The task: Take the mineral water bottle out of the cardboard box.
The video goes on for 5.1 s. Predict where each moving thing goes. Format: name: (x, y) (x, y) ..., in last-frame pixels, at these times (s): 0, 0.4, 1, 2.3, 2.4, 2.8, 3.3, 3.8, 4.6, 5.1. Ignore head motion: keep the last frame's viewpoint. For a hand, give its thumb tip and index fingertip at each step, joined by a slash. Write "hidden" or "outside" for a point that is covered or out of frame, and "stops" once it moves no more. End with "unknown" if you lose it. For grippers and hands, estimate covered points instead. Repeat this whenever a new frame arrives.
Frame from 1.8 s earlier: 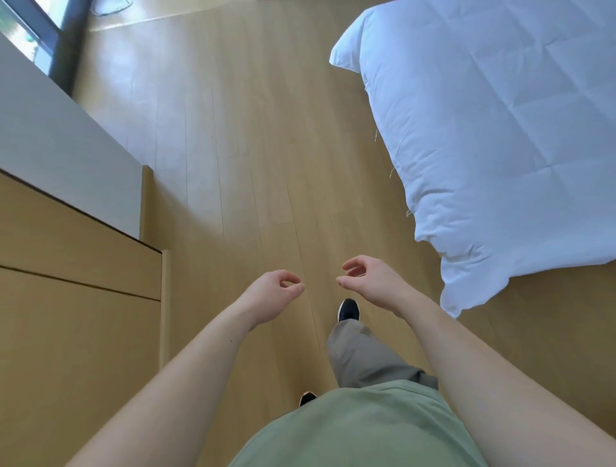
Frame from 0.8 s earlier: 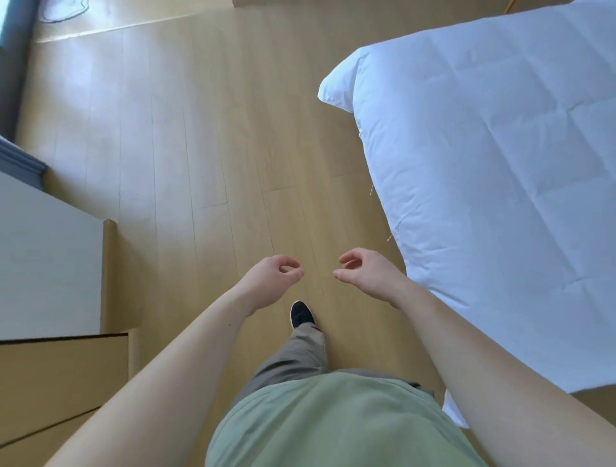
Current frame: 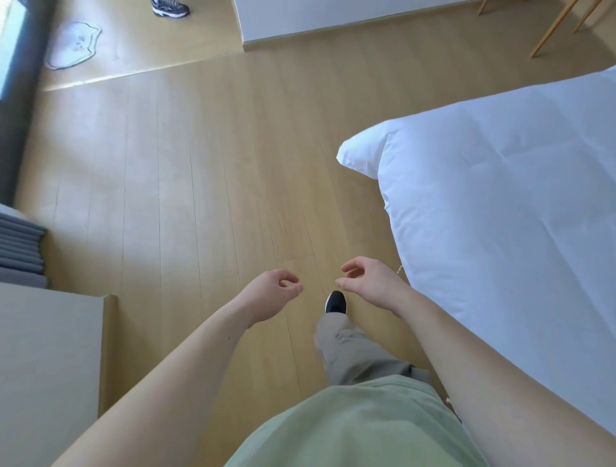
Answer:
left hand: (302, 281)/(299, 282) (303, 177)/(300, 183) (300, 74)/(299, 79) outside outside outside outside outside outside outside
right hand: (336, 279)/(340, 269) (327, 176)/(331, 173) (318, 75)/(324, 77) outside outside outside outside outside outside outside

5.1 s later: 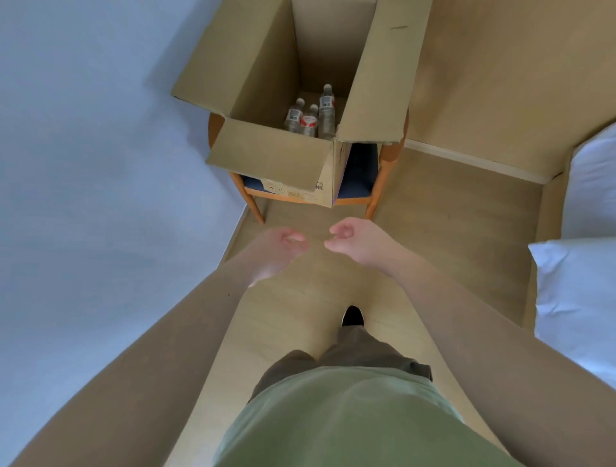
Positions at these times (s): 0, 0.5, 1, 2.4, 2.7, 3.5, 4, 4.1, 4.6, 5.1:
clear water bottle with red and white label: (308, 126) (308, 126) (308, 126) (308, 126) (308, 126) (309, 129) (308, 124) (309, 121) (305, 95) (306, 94)
left hand: (307, 241)/(306, 238) (304, 146)/(302, 147) (275, 84)/(278, 89) (293, 106)/(293, 108) (295, 109)/(293, 111) (287, 123)/(286, 126) (285, 124)/(286, 128) (285, 122)/(286, 127) (283, 107)/(285, 111) (277, 101)/(278, 107)
right hand: (325, 240)/(330, 230) (311, 150)/(314, 144) (292, 94)/(303, 95) (302, 111)/(311, 116) (304, 117)/(312, 123) (297, 129)/(316, 132) (295, 120)/(309, 128) (296, 117)/(306, 126) (294, 81)/(305, 100) (296, 84)/(304, 98)

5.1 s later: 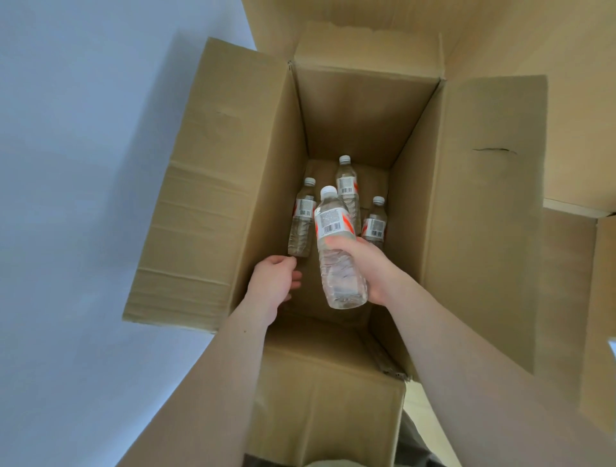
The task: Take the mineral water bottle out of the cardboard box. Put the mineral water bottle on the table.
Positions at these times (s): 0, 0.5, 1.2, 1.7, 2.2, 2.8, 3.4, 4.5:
clear water bottle with red and white label: (338, 247) (339, 276) (392, 368) outside outside outside outside outside
left hand: (292, 258)/(293, 258) (294, 257)/(291, 252) (334, 310)/(333, 301) (399, 403)/(393, 386) outside outside outside outside
right hand: (322, 244)/(332, 243) (320, 265)/(333, 265) (376, 365)/(387, 342) outside/(460, 466) outside outside outside outside

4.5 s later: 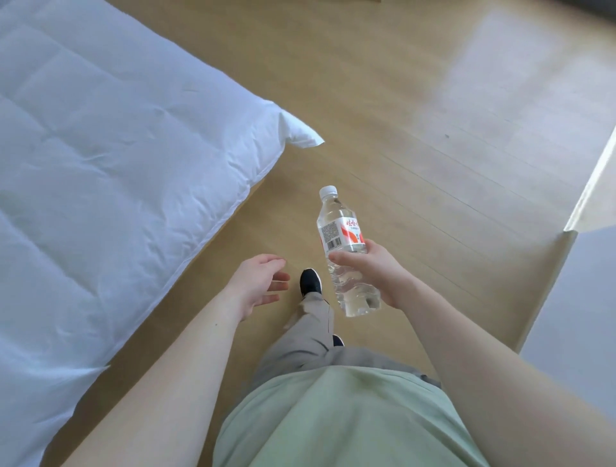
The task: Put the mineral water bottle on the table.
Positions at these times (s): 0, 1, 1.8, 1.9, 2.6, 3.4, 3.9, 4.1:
clear water bottle with red and white label: (346, 251) (370, 80) outside outside outside outside outside outside
left hand: (282, 261)/(286, 262) (319, 92)/(322, 97) (323, 15)/(325, 22) (316, 6)/(317, 14) outside outside outside outside
right hand: (329, 258)/(337, 249) (358, 77)/(361, 83) outside/(360, 0) outside outside outside outside outside

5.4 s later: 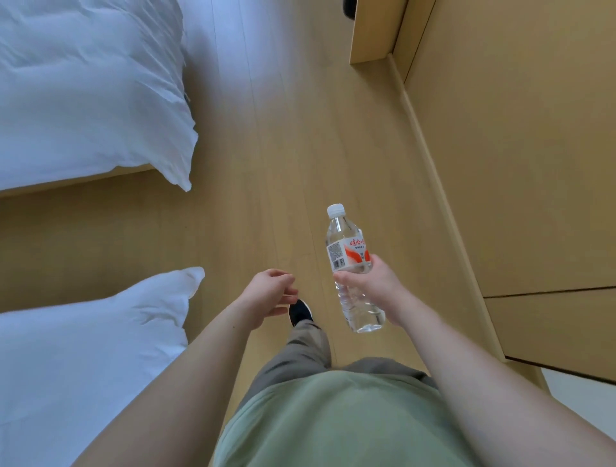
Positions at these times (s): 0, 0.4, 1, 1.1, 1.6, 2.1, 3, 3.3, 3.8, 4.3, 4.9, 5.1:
clear water bottle with red and white label: (352, 269) (330, 175) (323, 56) (323, 42) outside outside outside outside outside outside outside outside
left hand: (291, 277)/(293, 279) (273, 192)/(276, 197) (286, 70)/(287, 77) (287, 53)/(289, 61) (283, 5)/(284, 13) outside outside outside outside outside outside outside
right hand: (333, 276)/(344, 264) (312, 176)/(323, 173) (309, 51)/(318, 53) (309, 36)/(318, 39) outside outside outside outside outside outside outside outside

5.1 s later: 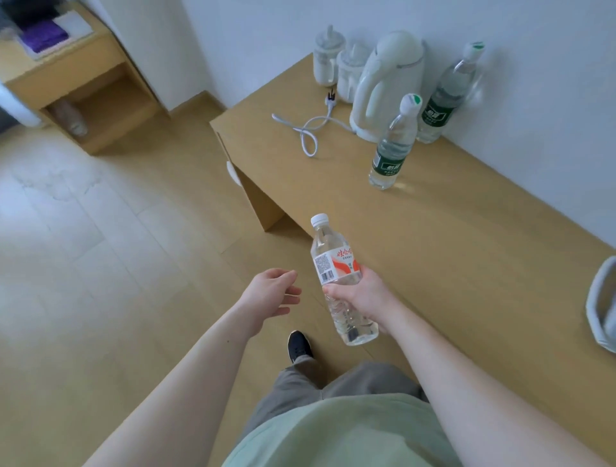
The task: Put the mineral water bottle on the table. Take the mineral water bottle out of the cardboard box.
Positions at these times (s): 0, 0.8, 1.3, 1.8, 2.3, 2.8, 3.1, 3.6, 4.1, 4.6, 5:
clear water bottle with red and white label: (341, 279) (383, 229) (411, 204) (421, 182) (411, 185) (414, 177) (414, 177) (409, 183) stops
left hand: (294, 270)/(295, 275) (336, 213)/(334, 219) (392, 165)/(384, 173) (427, 170)/(417, 147) (432, 180)/(433, 151) (431, 185)/(429, 153) (434, 183)/(428, 151) (400, 208)/(387, 185) (379, 239)/(375, 237) (382, 299)/(376, 300) (431, 394)/(423, 388)
right hand: (322, 290)/(330, 276) (362, 234)/(383, 221) (391, 213)/(411, 196) (400, 201)/(420, 179) (390, 220)/(412, 182) (402, 226)/(427, 201) (405, 230)/(429, 204) (404, 240)/(426, 219) (410, 266)/(417, 259) (420, 352)/(425, 347) (454, 466)/(455, 458)

